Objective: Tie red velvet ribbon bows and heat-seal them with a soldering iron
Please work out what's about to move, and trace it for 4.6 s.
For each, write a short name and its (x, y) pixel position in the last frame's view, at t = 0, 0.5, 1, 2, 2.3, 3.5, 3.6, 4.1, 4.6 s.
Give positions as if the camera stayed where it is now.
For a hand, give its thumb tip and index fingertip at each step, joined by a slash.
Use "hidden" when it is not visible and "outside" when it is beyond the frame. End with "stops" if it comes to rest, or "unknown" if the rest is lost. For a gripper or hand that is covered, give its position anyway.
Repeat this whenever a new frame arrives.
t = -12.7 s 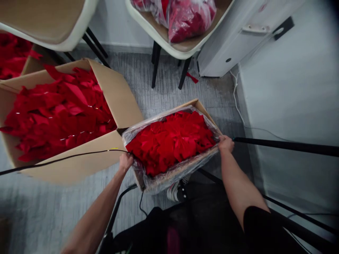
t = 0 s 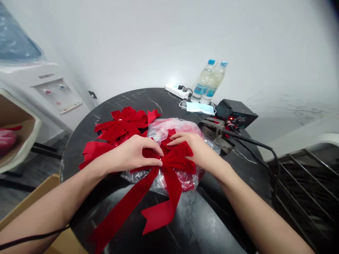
red velvet bow with long tails: (164, 164) (164, 167) (164, 167) (164, 167) (164, 167) (159, 174) (160, 179) (168, 162) (169, 171)
short red velvet ribbon strip: (171, 141) (162, 149) (164, 146) (162, 146) (163, 148) (180, 197) (182, 198) (183, 175) (174, 174)
left hand: (163, 165)/(163, 158) (158, 145)/(161, 127) (157, 148)/(162, 142) (160, 150)/(160, 139) (161, 154)/(162, 142) (162, 195)/(153, 178) (163, 200)/(153, 182) (169, 162)/(161, 164) (175, 177)/(162, 180)
right hand: (178, 152)/(166, 147) (182, 150)/(168, 151) (167, 152)/(165, 148) (166, 151)/(163, 137) (167, 150)/(165, 151) (189, 204)/(185, 208) (194, 200)/(189, 202) (197, 188)/(193, 191) (170, 180)/(170, 188)

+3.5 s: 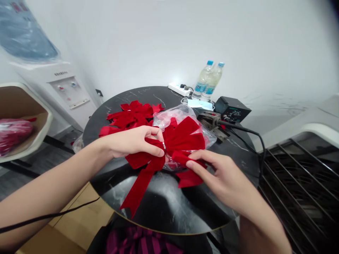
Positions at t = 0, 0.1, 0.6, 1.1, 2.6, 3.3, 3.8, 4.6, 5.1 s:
red velvet bow with long tails: (165, 147) (166, 151) (172, 138) (173, 145) (177, 151) (180, 149) (176, 154) (164, 139) (170, 149)
short red velvet ribbon strip: (181, 157) (183, 157) (184, 142) (177, 143) (181, 152) (182, 149) hidden hidden hidden
left hand: (168, 154)/(161, 145) (168, 158)/(161, 147) (173, 134)/(167, 136) (177, 144)/(168, 146) (174, 149)/(167, 145) (175, 152)/(169, 142) (176, 151)/(171, 154) (162, 138)/(153, 138) (169, 145)/(164, 147)
right hand: (188, 163)/(185, 166) (192, 160)/(188, 162) (194, 147)/(191, 152) (174, 146)/(174, 154) (181, 153)/(185, 161) (183, 151)/(184, 154) (183, 166)/(183, 156) (176, 152)/(178, 144) (187, 156)/(197, 142)

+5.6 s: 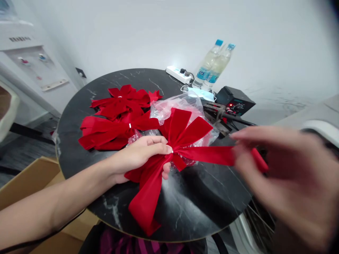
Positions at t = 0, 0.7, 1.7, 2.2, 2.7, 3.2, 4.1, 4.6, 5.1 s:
red velvet bow with long tails: (173, 151) (170, 157) (171, 160) (173, 153) (172, 144) (173, 142) (176, 148) (172, 151) (170, 154)
black soldering iron: (229, 116) (229, 116) (229, 116) (229, 116) (229, 116) (229, 116) (236, 117) hidden hidden
left hand: (175, 149)/(167, 152) (176, 159)/(170, 139) (175, 166)/(179, 151) (175, 156)/(174, 146) (173, 146)/(171, 135) (175, 145)/(171, 134) (176, 148)/(177, 145) (171, 150)/(175, 149) (169, 153)/(176, 151)
right hand: (231, 153)/(228, 132) (184, 164)/(172, 162) (173, 154)/(166, 152) (184, 160)/(181, 158) (182, 153)/(184, 149) (174, 154)/(170, 159) (230, 116)/(232, 114) unknown

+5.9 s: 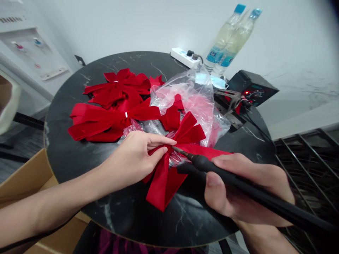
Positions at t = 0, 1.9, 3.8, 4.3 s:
red velvet bow with long tails: (172, 148) (171, 145) (47, 217) (47, 217)
black soldering iron: (222, 173) (310, 118) (232, 97) (232, 97)
red velvet bow with white tie: (119, 118) (119, 118) (104, 114) hidden
right hand: (208, 167)/(214, 164) (306, 115)/(328, 119) (127, 117)/(127, 118) (76, 38)/(65, 20)

